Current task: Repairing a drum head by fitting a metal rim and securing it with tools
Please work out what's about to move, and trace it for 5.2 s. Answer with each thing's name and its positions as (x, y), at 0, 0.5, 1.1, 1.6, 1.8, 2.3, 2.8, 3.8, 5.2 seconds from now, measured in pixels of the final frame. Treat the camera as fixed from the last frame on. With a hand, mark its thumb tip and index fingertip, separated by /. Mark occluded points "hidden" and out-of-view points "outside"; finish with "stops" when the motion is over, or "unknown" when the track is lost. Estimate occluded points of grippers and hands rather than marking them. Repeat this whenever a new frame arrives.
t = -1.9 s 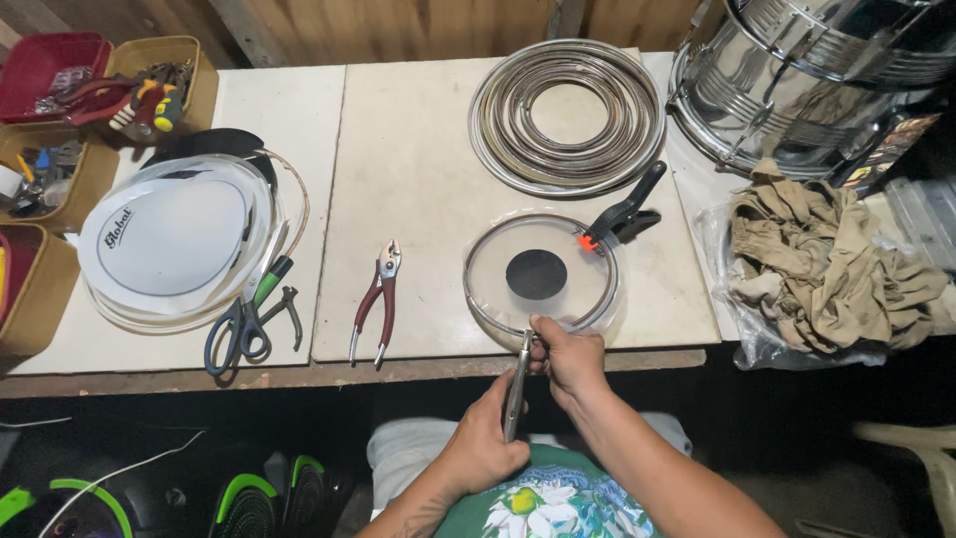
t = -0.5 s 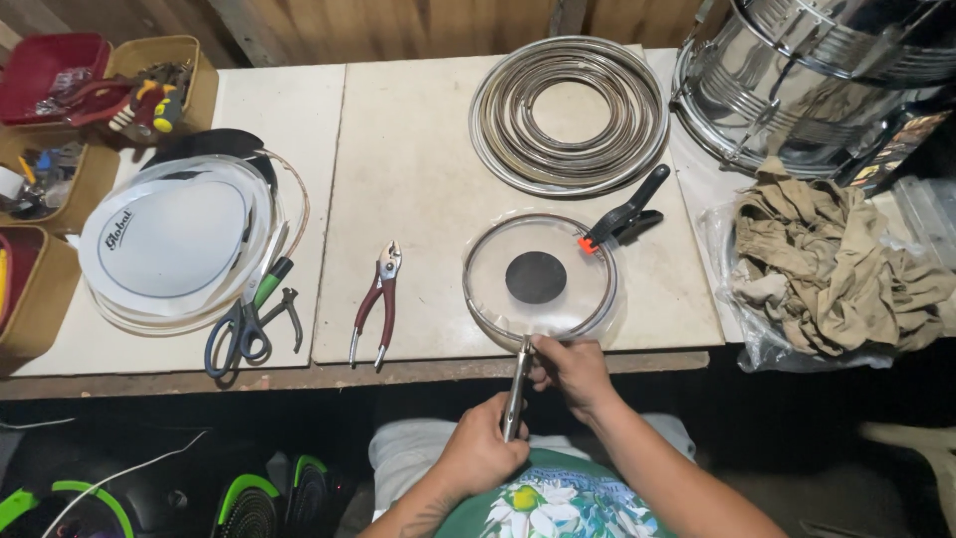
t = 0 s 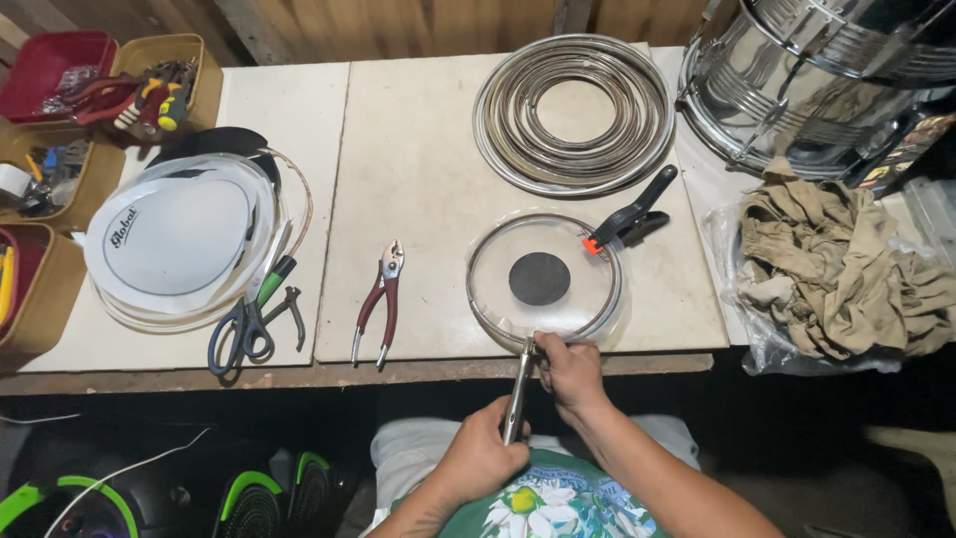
clear drum head with black dot, metal rim and spring clamp: (542, 279) (543, 279) (544, 281) (543, 280) (544, 279) (543, 278) (545, 279) (544, 279) (572, 248)
silver locking pliers: (518, 393) (520, 395) (520, 394) (522, 393) (520, 394) (511, 395) (518, 395) (522, 391) (518, 413)
left hand: (516, 446)/(524, 434) (520, 448)/(526, 436) (527, 442)/(524, 437) (525, 443)/(526, 434) (527, 438)/(523, 435) (509, 450)/(516, 434) (518, 446)/(520, 441) (526, 446)/(525, 448) (510, 457)/(503, 440)
right hand: (538, 333)/(546, 361) (539, 331)/(551, 361) (539, 331)/(545, 360) (539, 332)/(545, 361) (540, 332)/(553, 364) (540, 331)/(554, 364) (542, 332)/(554, 364) (540, 331)/(553, 365) (589, 374)/(587, 339)

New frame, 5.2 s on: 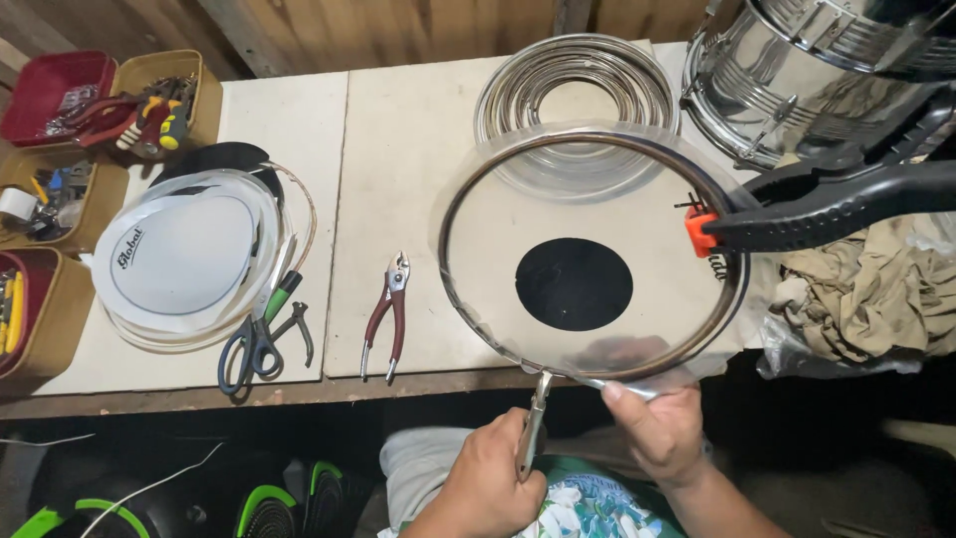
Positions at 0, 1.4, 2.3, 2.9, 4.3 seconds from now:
clear drum head with black dot, metal rim and spring clamp: (586, 260) (573, 299) (571, 263) stops
left hand: (527, 470)/(519, 454) (526, 487)/(516, 464) (524, 479)/(531, 443) (519, 475)/(514, 457) (520, 473)/(534, 440)
right hand: (607, 390)/(603, 353) (578, 385)/(585, 360) (573, 367)/(579, 367) (572, 360)/(579, 358) (570, 355)/(571, 357)

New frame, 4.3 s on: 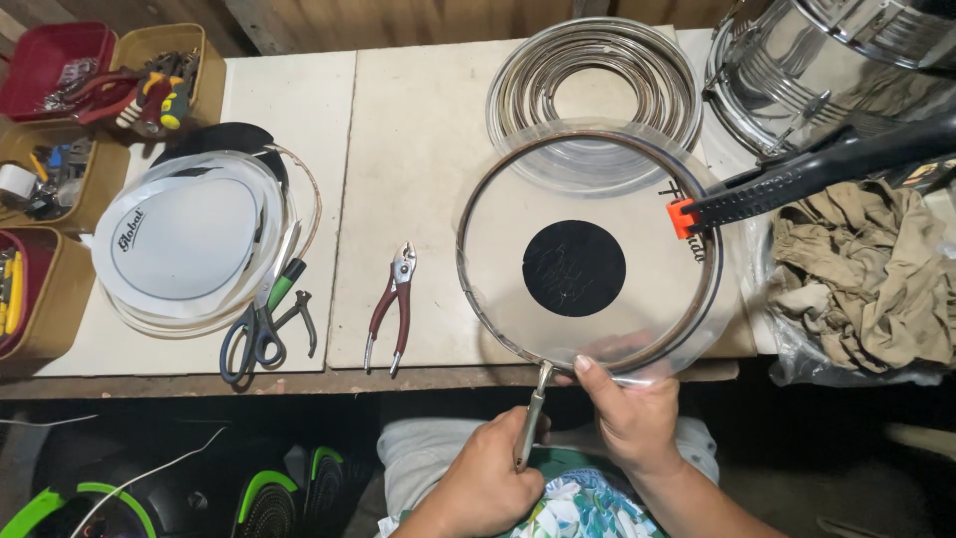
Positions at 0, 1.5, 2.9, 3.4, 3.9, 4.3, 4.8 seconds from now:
clear drum head with black dot, metal rim and spring clamp: (583, 254) (615, 300) (539, 278) (546, 285) (555, 284) (552, 294) (548, 297)
silver locking pliers: (532, 417) (535, 420) (519, 385) (528, 395) (553, 404) (552, 417) (545, 416)
red-handled slip-joint pliers: (394, 303) (394, 303) (394, 303) (408, 304) (471, 391) (485, 394) (479, 393)
left hand: (525, 473)/(540, 440) (529, 450)/(532, 422) (510, 357)/(504, 415) (425, 320)/(394, 308) (473, 432)/(493, 407) (485, 423)/(508, 402) (483, 417)/(476, 428)
right hand: (581, 357)/(581, 358) (583, 402)/(607, 371) (479, 495)/(476, 493) (496, 516)/(505, 507) (506, 511)/(550, 536) (502, 525)/outside (494, 523)/outside

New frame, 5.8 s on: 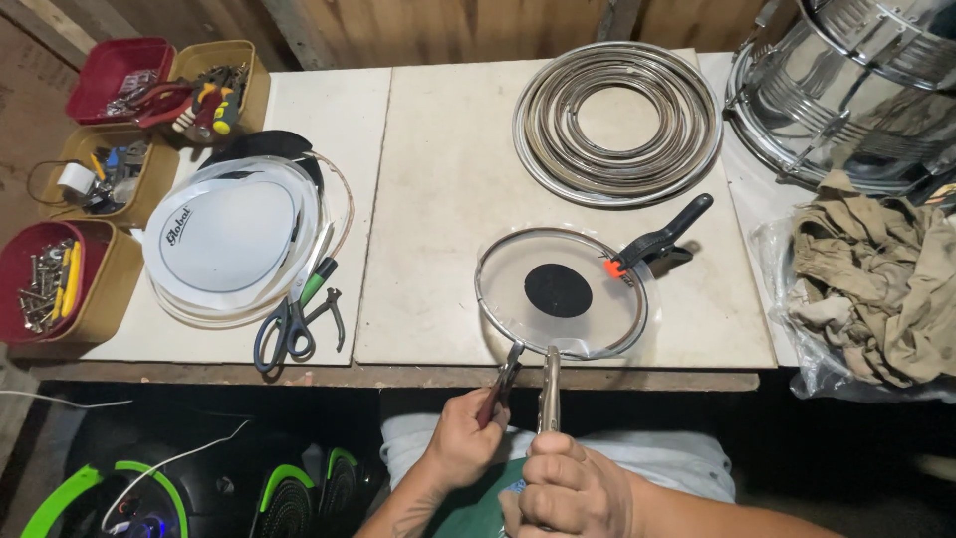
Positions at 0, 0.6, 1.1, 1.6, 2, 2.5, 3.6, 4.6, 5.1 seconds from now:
red-handled slip-joint pliers: (500, 387) (508, 388) (508, 385) (477, 381) (481, 382) (479, 380) (490, 390) stops
left hand: (501, 413)/(489, 427) (499, 429)/(519, 418) (498, 428)/(514, 421) (460, 429)/(483, 417) (464, 424)/(483, 418) (465, 424)/(478, 419) (470, 437)/(489, 430) (480, 442)/(494, 436) (475, 432)/(469, 430)
right hand: (503, 493)/(539, 521) (502, 492)/(530, 518) (496, 482)/(528, 512) (492, 481)/(526, 512) (504, 501)/(509, 502) (503, 496)/(515, 505) (506, 508)/(508, 506) (505, 512)/(505, 507) (505, 518)/(504, 506)

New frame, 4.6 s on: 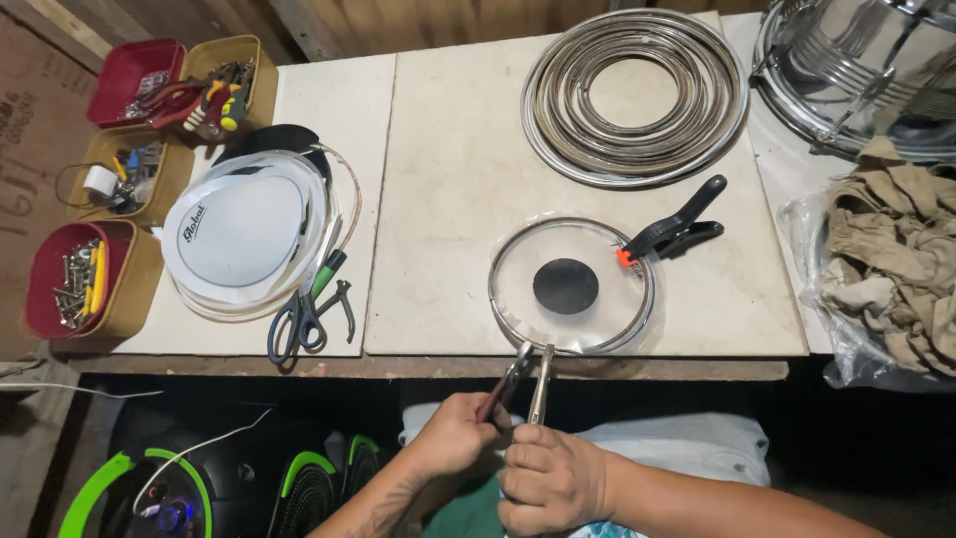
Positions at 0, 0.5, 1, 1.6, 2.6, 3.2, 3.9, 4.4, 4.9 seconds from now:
red-handled slip-joint pliers: (503, 387) (503, 384) (483, 372) (481, 366) (470, 357) (471, 359) (474, 363) (447, 367) (427, 317)
left hand: (489, 435)/(503, 430) (483, 425)/(477, 423) (468, 418)/(476, 416) (455, 405)/(454, 399) (459, 396)/(479, 388) (453, 391)/(467, 393) (459, 396)/(460, 397) (433, 400)/(435, 403) (493, 372)/(495, 390)
right hand: (505, 511)/(508, 504) (505, 516)/(507, 503) (506, 509)/(509, 506) (506, 507)/(513, 503) (502, 520)/(507, 504) (503, 508)/(509, 506) (500, 506)/(508, 505) (500, 509)/(505, 502) (487, 481)/(454, 478)

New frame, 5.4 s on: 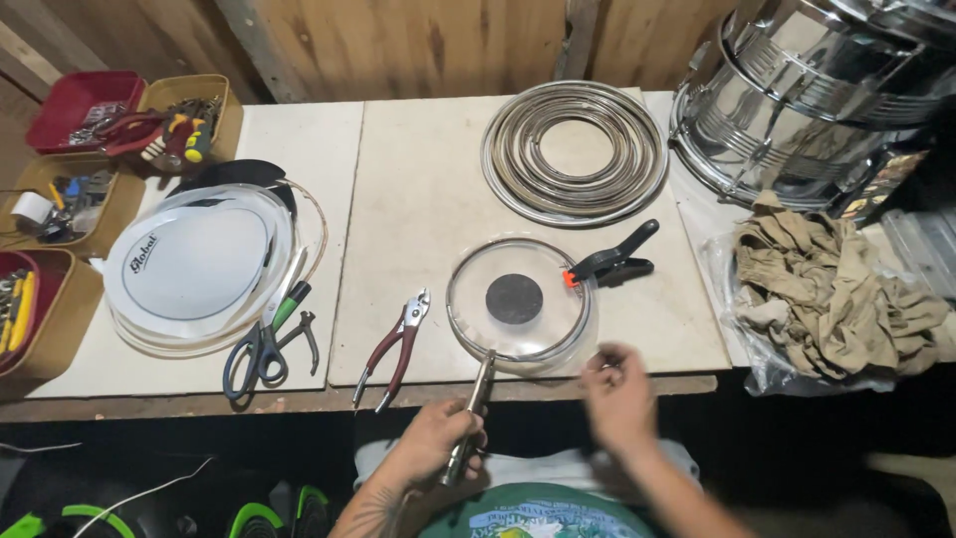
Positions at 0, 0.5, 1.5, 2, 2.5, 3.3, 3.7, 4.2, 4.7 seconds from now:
clear drum head with black dot, metal rim and spring clamp: (517, 299) (516, 303) (542, 288) (551, 285) (552, 294) (551, 288) (555, 285) (553, 291) (551, 295)
silver locking pliers: (471, 415) (469, 413) (472, 430) (469, 431) (471, 432) (478, 430) (482, 440) (485, 438) (466, 403)
left hand: (479, 420)/(477, 422) (478, 422)/(489, 414) (478, 474)/(492, 433) (476, 472)/(489, 439) (481, 487)/(495, 437) (493, 486)/(497, 438) (494, 500)/(499, 447) (497, 514)/(504, 445) (486, 464)/(481, 428)
right hand: (586, 370)/(600, 350) (555, 342)/(554, 318) (547, 351)/(559, 309) (570, 324)/(574, 292) (564, 328)/(572, 314) (553, 336)/(559, 312) (560, 319)/(564, 312) (552, 327)/(560, 329) (541, 341)/(554, 329)

